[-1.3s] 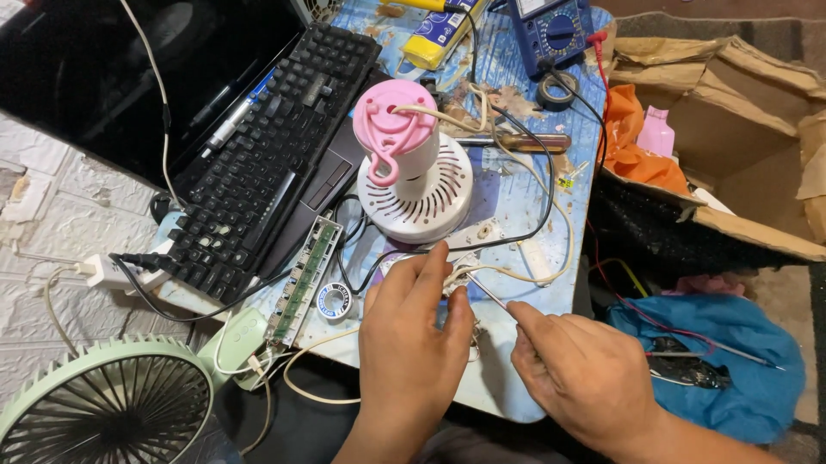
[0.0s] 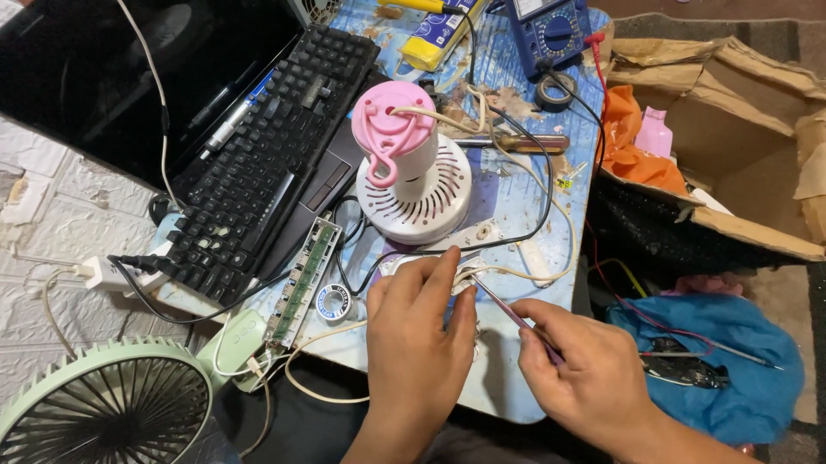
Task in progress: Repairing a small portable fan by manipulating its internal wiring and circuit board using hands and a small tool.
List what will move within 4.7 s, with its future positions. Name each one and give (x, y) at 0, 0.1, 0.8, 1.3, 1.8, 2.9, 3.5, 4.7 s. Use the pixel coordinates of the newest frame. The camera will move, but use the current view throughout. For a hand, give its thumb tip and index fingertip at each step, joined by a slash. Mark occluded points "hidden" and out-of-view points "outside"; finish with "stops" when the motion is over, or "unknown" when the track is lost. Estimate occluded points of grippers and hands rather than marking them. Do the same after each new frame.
pink-handled tweezers: (518, 317) (520, 317) (531, 309) (537, 280) (511, 269) (516, 325) (512, 326) (508, 315)
small white switch board with cream wires: (461, 277) (462, 277) (467, 287) (481, 288) (488, 299) (484, 280) stops
left hand: (470, 292)/(460, 251) (468, 291)/(456, 251) (465, 297)/(459, 283) (474, 303)/(468, 296) (484, 312)/(476, 297) (480, 301)/(476, 296) stops
right hand: (527, 335)/(515, 310) (528, 332)/(518, 307) (556, 322)/(537, 318) (557, 301)/(540, 286) (505, 285)/(500, 277) (528, 338)/(509, 338) (522, 340)/(503, 339) (522, 336)/(517, 314)

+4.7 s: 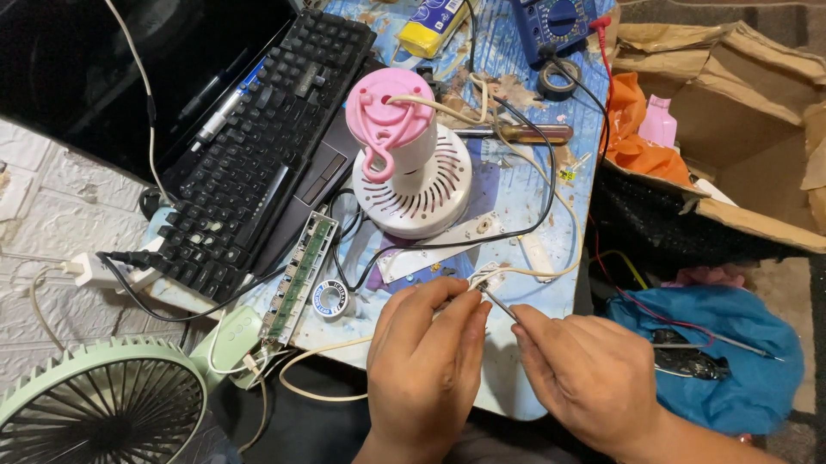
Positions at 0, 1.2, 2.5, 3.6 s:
pink-handled tweezers: (508, 312) (534, 308) (518, 314) (515, 319)
right hand: (522, 333)/(518, 310) (544, 326)/(536, 299) (529, 327)/(516, 309) (529, 332)/(511, 310)

